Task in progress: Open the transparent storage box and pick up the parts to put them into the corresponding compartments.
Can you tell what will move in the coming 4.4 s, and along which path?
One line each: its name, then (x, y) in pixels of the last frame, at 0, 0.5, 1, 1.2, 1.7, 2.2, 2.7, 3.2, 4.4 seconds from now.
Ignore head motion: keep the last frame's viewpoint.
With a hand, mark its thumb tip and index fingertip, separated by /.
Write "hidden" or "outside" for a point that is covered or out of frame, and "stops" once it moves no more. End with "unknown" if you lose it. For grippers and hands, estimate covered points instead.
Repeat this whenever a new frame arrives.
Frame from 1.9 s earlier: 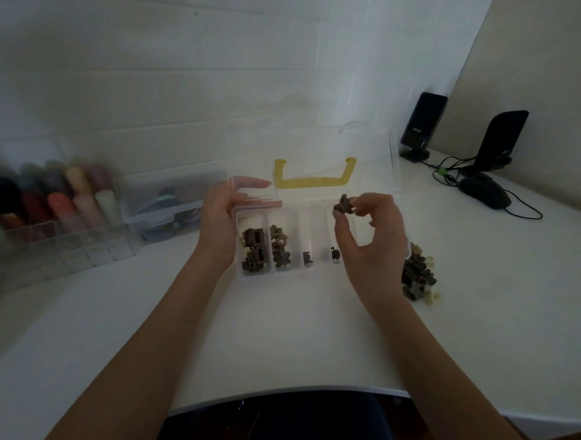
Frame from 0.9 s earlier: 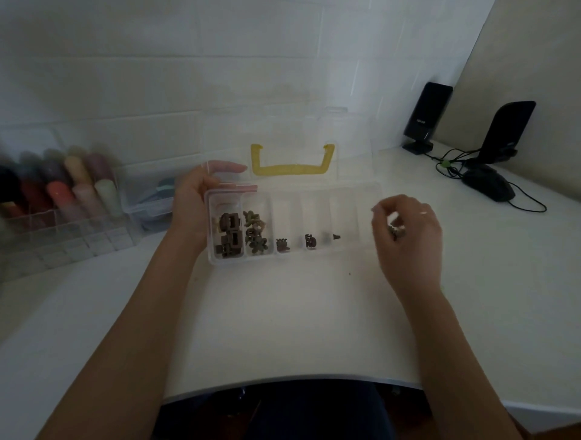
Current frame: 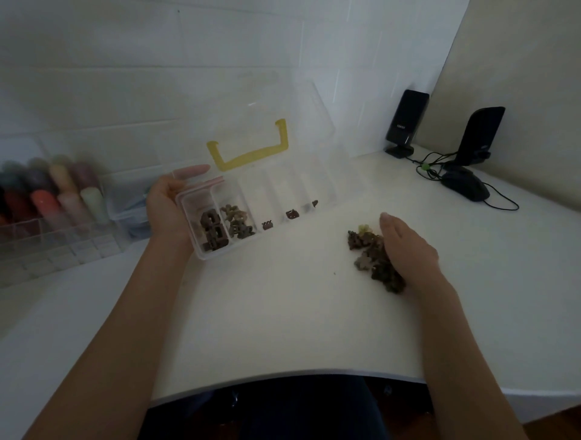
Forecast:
transparent storage box with yellow handle: (265, 181) (263, 184) (275, 197) (274, 196) (281, 197) (279, 192) (277, 197) stops
pile of small hair clips: (376, 259) (328, 286) stops
cream flower hair clip: (365, 231) (342, 240) (310, 252) (313, 247) (306, 224) (247, 203) (246, 242) stops
olive beige flower hair clip: (363, 262) (317, 295) (314, 300) stops
left hand: (189, 184)/(211, 172) (193, 184)/(211, 174) (207, 185)/(226, 175) (207, 186)/(228, 176) (210, 182)/(234, 176) stops
right hand: (384, 217)/(380, 213) (308, 241)/(290, 248) (308, 253)/(300, 245) (308, 254)/(307, 233) (301, 229)/(304, 210) (257, 208)/(250, 195) (329, 234)/(330, 231) (339, 258)/(336, 258) (352, 259)/(344, 257)

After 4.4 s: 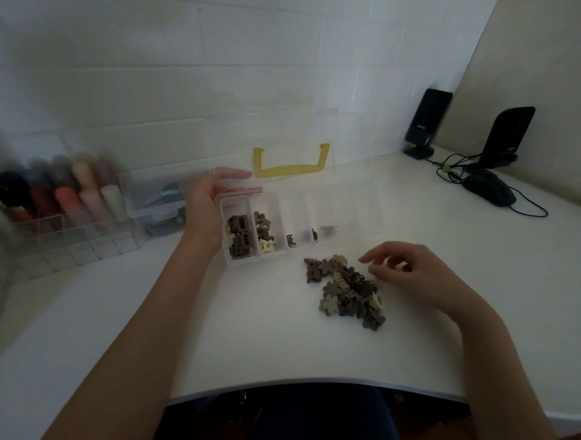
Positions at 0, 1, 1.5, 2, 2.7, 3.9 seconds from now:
transparent storage box with yellow handle: (296, 200) (299, 200) (298, 199) (297, 195) (289, 200) (280, 200)
small cream hair clip: hidden (359, 251) (298, 215) (264, 207) (337, 215) (348, 215)
left hand: (228, 186)/(250, 180) (231, 185)/(253, 181) (229, 185)/(255, 181) (231, 187)/(257, 181) (219, 185)/(244, 180) (207, 184)/(233, 177)
right hand: (368, 264)/(360, 261) (357, 263)/(356, 245) (300, 223)/(306, 220) (268, 213)/(272, 211) (337, 223)/(343, 220) (355, 219)/(359, 218)

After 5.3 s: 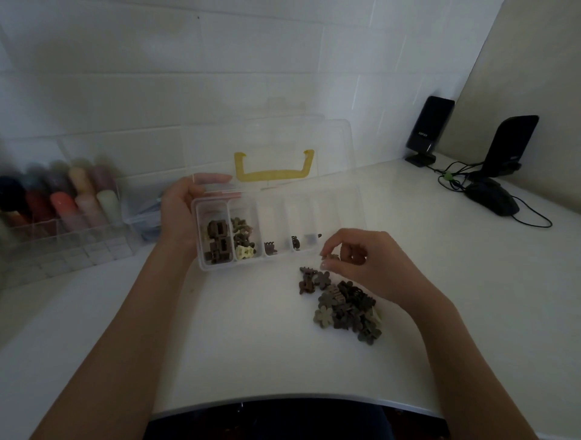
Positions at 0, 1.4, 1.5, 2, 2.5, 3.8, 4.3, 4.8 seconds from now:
transparent storage box with yellow handle: (277, 202) (307, 210) (307, 210) (306, 209) (303, 210) (297, 209) (285, 209) (280, 209)
cream flower hair clip: (245, 251) (267, 247) (266, 235) (265, 232) (243, 257) stops
tan flower hair clip: (331, 259) (248, 242) stops
reddish brown hair clip: (306, 286) (306, 286) (306, 286) (306, 286) (306, 286) (323, 215) (332, 214) (266, 246)
left hand: (207, 191)/(231, 182) (237, 196)/(262, 191) (239, 193)/(263, 190) (238, 194)/(263, 190) (233, 195)/(260, 189) (229, 196)/(256, 189) (214, 193)/(241, 186) (206, 192)/(234, 185)
right hand: (319, 264)/(324, 258) (291, 256)/(279, 254) (292, 252)/(279, 242) (289, 251)/(279, 233) (305, 257)/(308, 265) (331, 218)/(330, 213) (340, 214)/(339, 212) (337, 222)/(329, 219)

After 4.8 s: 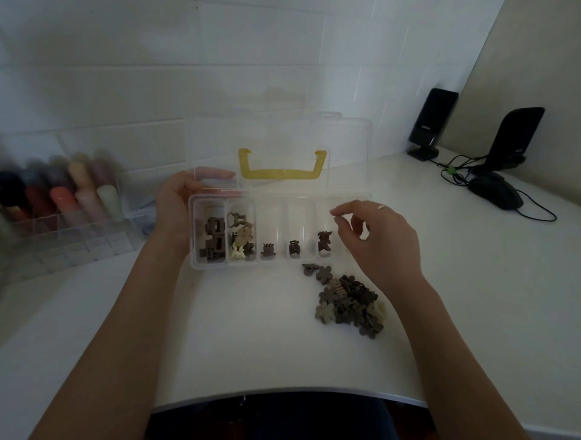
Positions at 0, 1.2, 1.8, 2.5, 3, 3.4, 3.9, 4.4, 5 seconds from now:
transparent storage box with yellow handle: (281, 203) (296, 205) (282, 197) (278, 204) (272, 199) (273, 198) (298, 203) (318, 205) (292, 203)
small taupe hair clip: (310, 269) (310, 269) (305, 265) (323, 219) (332, 232) stops
gray-brown flower hair clip: (324, 274) (324, 274) (324, 274) (324, 274) (324, 274) (325, 271) (299, 225) (281, 227) (253, 219)
left hand: (206, 186)/(234, 179) (226, 189)/(252, 182) (211, 186)/(234, 176) (202, 185)/(230, 179) (200, 185)/(227, 176) (202, 183)/(228, 174) (229, 192)/(255, 182) (247, 196)/(275, 186) (225, 190)/(246, 181)
right hand: (338, 216)/(331, 213) (294, 232)/(290, 216) (300, 261)/(298, 255) (325, 222)/(321, 203) (302, 265)/(315, 266) (305, 270)/(324, 268) (298, 232)/(297, 229) (290, 220)/(286, 215) (304, 265)/(320, 258)

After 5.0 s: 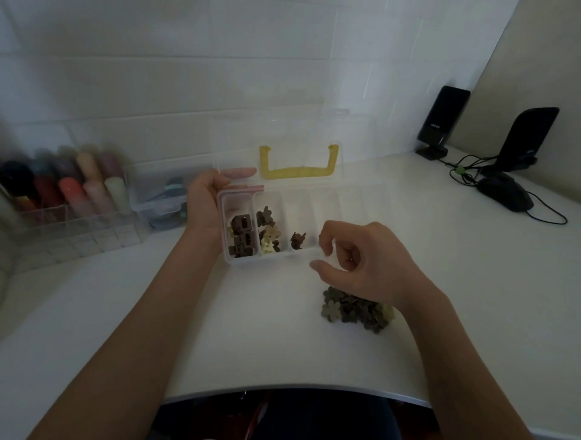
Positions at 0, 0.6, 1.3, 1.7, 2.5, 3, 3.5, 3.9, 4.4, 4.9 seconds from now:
transparent storage box with yellow handle: (300, 200) (297, 198) (291, 194) (297, 199) (315, 203) (307, 202) (274, 182) (286, 195) (291, 199) (292, 200)
gray flower hair clip: hidden (322, 273) (313, 266) (325, 226) (304, 217) (249, 225) stops
small tan hair clip: hidden hidden hidden (321, 265) (321, 265) (321, 265) (324, 266) (320, 229) (342, 209) (325, 220)
left hand: (234, 184)/(255, 176) (230, 184)/(254, 176) (226, 182)/(250, 174) (229, 183)/(255, 175) (244, 187)/(271, 178) (240, 187)/(265, 179) (217, 184)/(224, 178) (224, 182)/(243, 174) (221, 182)/(248, 174) (223, 184)/(242, 186)
right hand: (312, 262)/(328, 255) (299, 275)/(311, 270) (301, 278)/(292, 258) (320, 235)/(322, 206) (311, 229)/(307, 224) (337, 209)/(326, 206) (318, 262)/(321, 261) (331, 227)/(321, 219) (353, 208)/(350, 205) (332, 220)/(334, 216)

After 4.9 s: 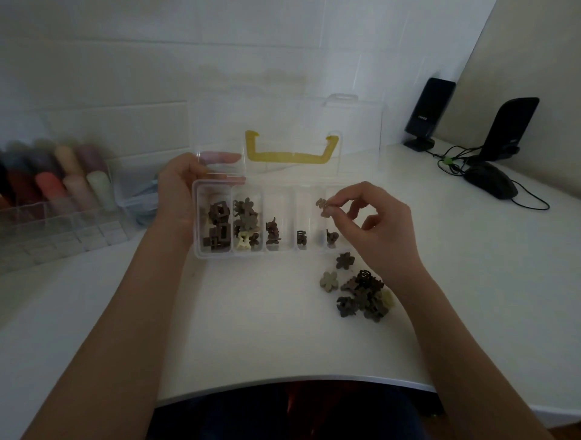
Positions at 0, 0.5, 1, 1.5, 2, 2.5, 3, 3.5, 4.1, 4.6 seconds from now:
transparent storage box with yellow handle: (288, 190) (285, 187) (282, 187) (282, 187) (275, 185) (278, 182) (298, 183) stops
small tan hair clip: (324, 207) (345, 199) (352, 203) (336, 212) (323, 212) stops
olive beige flower hair clip: (329, 281) (329, 281) (329, 281) (329, 281) (329, 281) (323, 259) (275, 195) (264, 199) stops
left hand: (215, 174)/(235, 175) (214, 169)/(232, 165) (204, 172)/(229, 158) (207, 171)/(225, 161) (204, 171)/(230, 162) (204, 170)/(232, 160) (228, 175)/(250, 162) stops
right hand: (328, 209)/(331, 205) (351, 201)/(340, 198) (357, 201)/(339, 200) (328, 213)/(325, 208) (309, 261)/(331, 263) (304, 251)/(316, 254) (280, 200)/(279, 194) (292, 197)/(278, 186) (348, 260)/(335, 244) (335, 259)/(325, 249)

